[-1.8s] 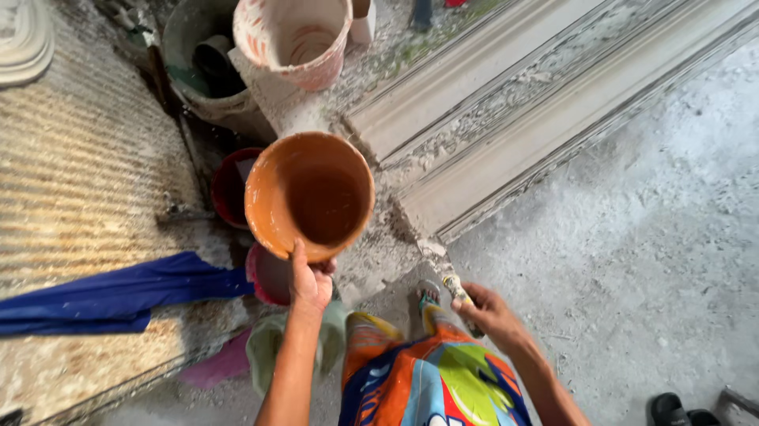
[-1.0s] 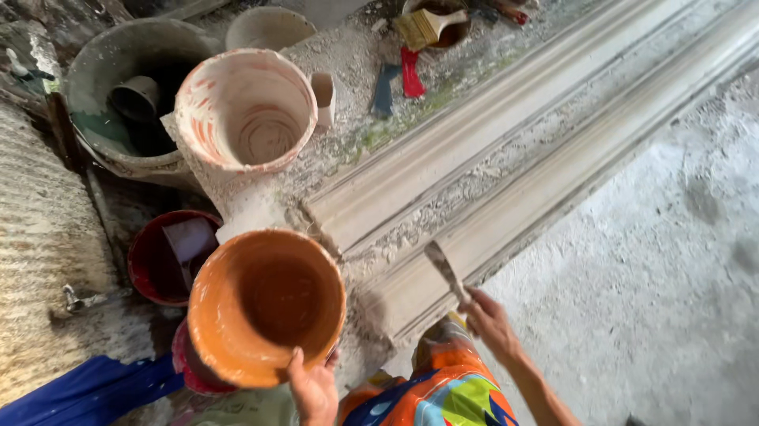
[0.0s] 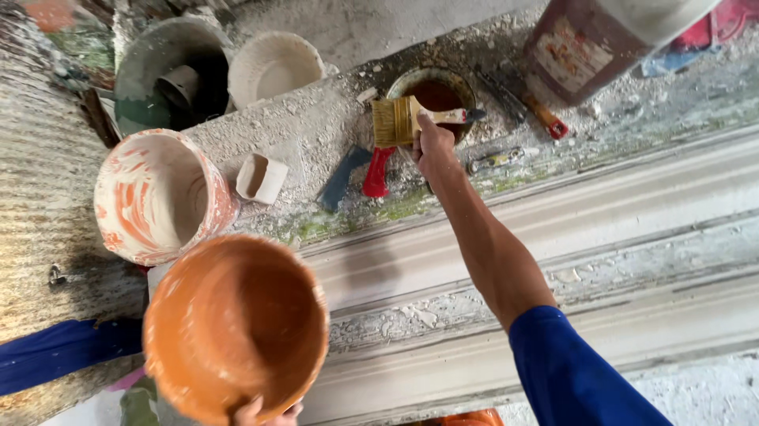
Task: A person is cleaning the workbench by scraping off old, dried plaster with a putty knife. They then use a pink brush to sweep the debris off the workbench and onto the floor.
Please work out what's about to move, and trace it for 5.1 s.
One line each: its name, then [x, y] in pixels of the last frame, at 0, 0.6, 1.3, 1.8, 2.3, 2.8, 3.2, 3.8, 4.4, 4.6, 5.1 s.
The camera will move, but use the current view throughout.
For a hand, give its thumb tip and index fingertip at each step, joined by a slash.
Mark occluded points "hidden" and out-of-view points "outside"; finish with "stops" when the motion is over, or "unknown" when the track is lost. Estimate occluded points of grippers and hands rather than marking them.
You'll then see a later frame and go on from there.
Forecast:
orange plastic bucket: [236, 330] [306, 252] [251, 306] outside outside outside outside outside outside outside outside
wide wooden paintbrush: [417, 120] [441, 79] [388, 163] outside [172, 425] outside outside outside outside outside outside
left hand: [271, 389]/[296, 383] [321, 328]/[317, 316] [264, 384]/[262, 373] outside outside outside outside outside outside outside outside
right hand: [425, 125]/[420, 139] [441, 84]/[453, 78] [427, 225]/[445, 190] outside [165, 411]/[178, 399] outside/[153, 420] outside outside outside outside outside

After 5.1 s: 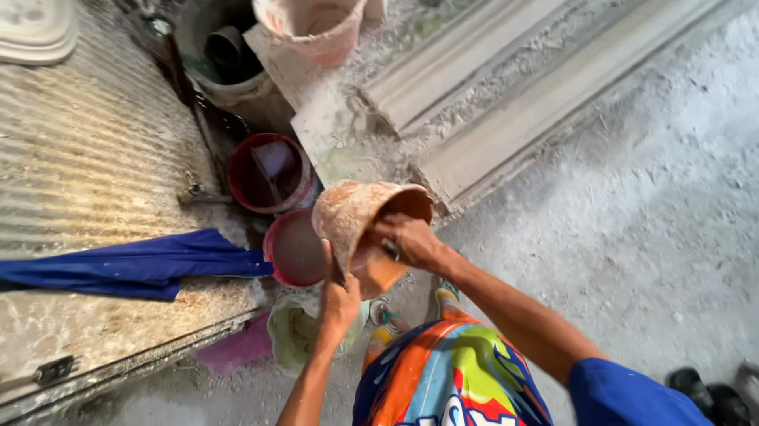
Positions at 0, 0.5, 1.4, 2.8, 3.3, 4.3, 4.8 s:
orange plastic bucket: [369, 231] [362, 235] [388, 224] [377, 232] [382, 225] [367, 241] [377, 232]
wide wooden paintbrush: [387, 244] [401, 229] [448, 243] [392, 271] [428, 259] [403, 246] [405, 293]
left hand: [352, 274]/[325, 240] [347, 297]/[322, 264] [384, 284]/[357, 265] [364, 299]/[343, 284] [361, 280]/[332, 250] [356, 310]/[356, 295] [359, 296]/[330, 264]
right hand: [381, 243]/[381, 242] [383, 227]/[395, 234] [449, 266]/[446, 266] [399, 259]/[396, 258] [432, 262]/[434, 260] [398, 255]/[399, 249] [418, 291]/[421, 291]

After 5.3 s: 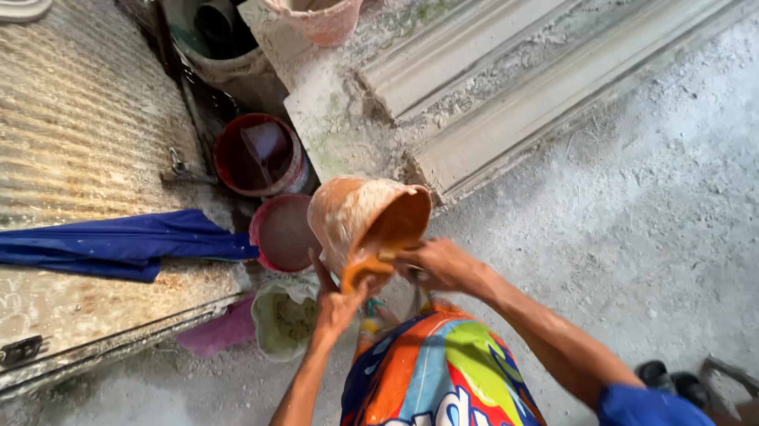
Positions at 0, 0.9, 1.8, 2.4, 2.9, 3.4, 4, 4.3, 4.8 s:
orange plastic bucket: [368, 225] [366, 227] [316, 107] [313, 100] [313, 104] [321, 93] [315, 93] outside outside
wide wooden paintbrush: [394, 258] [425, 219] [561, 223] [600, 111] outside outside stops
plaster-coated pale orange bucket: [318, 19] [318, 19] [318, 19] [318, 19] [318, 19] [318, 19] outside outside outside
left hand: [369, 277]/[341, 271] [348, 280]/[319, 262] [290, 160]/[312, 171] [330, 188]/[320, 175] [361, 173]/[358, 159] [345, 136]/[351, 145] [354, 145]/[354, 142] [314, 24]/[314, 36] outside/[306, 21]
right hand: [402, 274]/[402, 270] [403, 240]/[402, 238] [575, 228]/[581, 230] [615, 123]/[621, 121] outside outside outside outside outside

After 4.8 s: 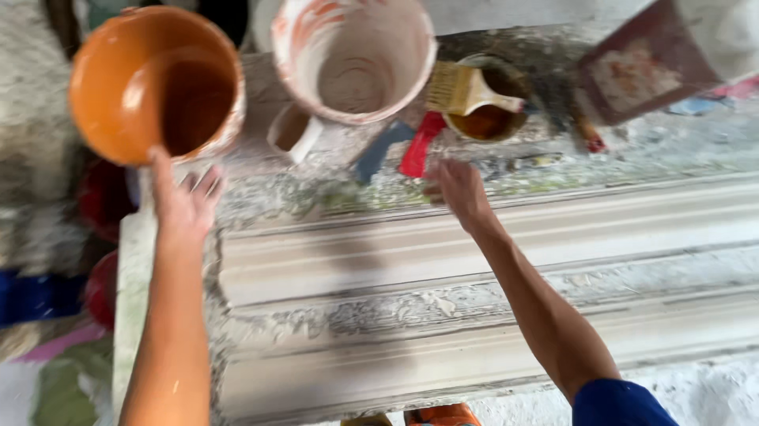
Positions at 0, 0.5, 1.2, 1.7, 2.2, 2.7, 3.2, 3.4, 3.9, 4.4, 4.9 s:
orange plastic bucket: [158, 85] [174, 168] stops
metal putty knife: [522, 162] [507, 170] [395, 304] [351, 300] [295, 322] [325, 305] [293, 334] [329, 330] [302, 338] [336, 330] [265, 335]
left hand: [155, 153]/[167, 171] [219, 404]/[192, 399] outside outside outside outside outside outside outside outside outside
right hand: [445, 167]/[438, 173] [511, 183]/[519, 175] [401, 330]/[404, 323] [355, 331]/[366, 330] [309, 362]/[299, 341] [352, 334]/[345, 323] [301, 360]/[310, 345] [337, 355]/[343, 340] [302, 365]/[312, 347] [334, 356]/[334, 340] [273, 364]/[279, 346]

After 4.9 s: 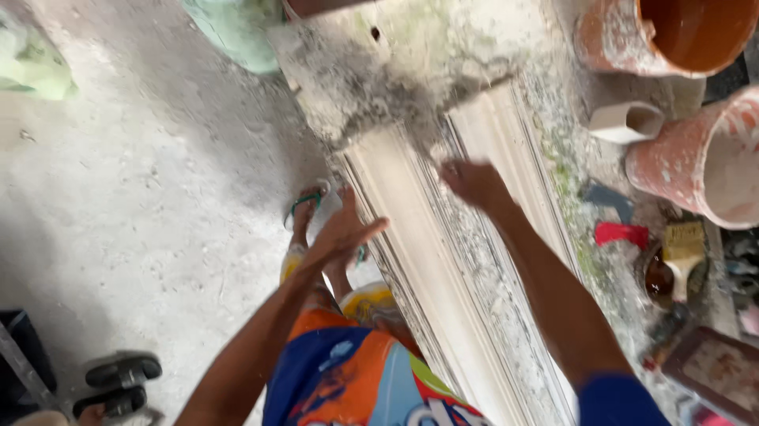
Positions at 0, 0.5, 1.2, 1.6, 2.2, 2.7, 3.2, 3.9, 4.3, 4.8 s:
metal putty knife: [434, 159] [463, 219] [421, 107] [464, 214] [489, 275] [457, 163] [499, 301] [540, 351] [496, 282] outside
left hand: [395, 228]/[352, 194] [385, 244]/[350, 194] [387, 244]/[353, 199] [387, 240]/[351, 198] [280, 252]/[252, 235] [256, 245]/[234, 221] [364, 94]/[376, 74] [377, 22]/[392, 11] [511, 133]/[530, 132] [487, 236]/[503, 225]
right hand: [440, 182]/[443, 178] [468, 250]/[472, 239] [435, 149]/[438, 136] [468, 251]/[474, 237] [490, 297]/[488, 292] [460, 187]/[447, 189] [477, 309]/[481, 311] [525, 337]/[516, 338] [487, 278]/[479, 278] outside

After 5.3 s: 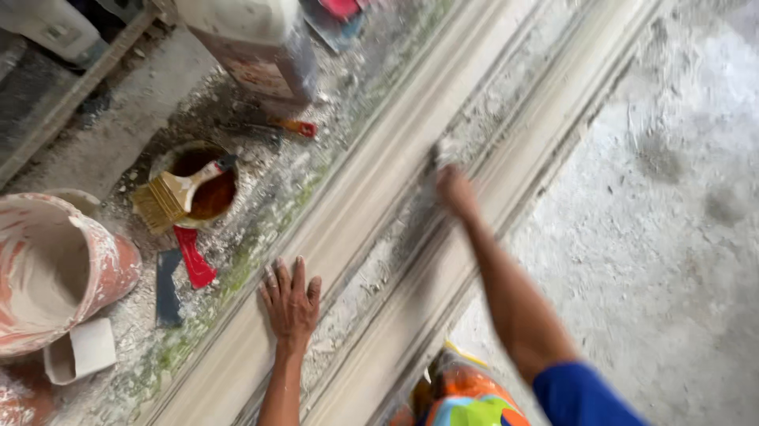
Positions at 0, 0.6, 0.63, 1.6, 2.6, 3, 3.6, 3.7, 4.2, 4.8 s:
metal putty knife: [445, 159] [495, 79] [510, 63] outside outside outside outside outside outside outside
left hand: [318, 281]/[299, 261] [320, 277]/[301, 257] [322, 275]/[303, 255] [469, 74]/[456, 56] outside outside outside outside outside outside
right hand: [441, 167]/[437, 175] [493, 93]/[492, 106] [512, 76]/[506, 87] outside outside outside outside outside outside outside

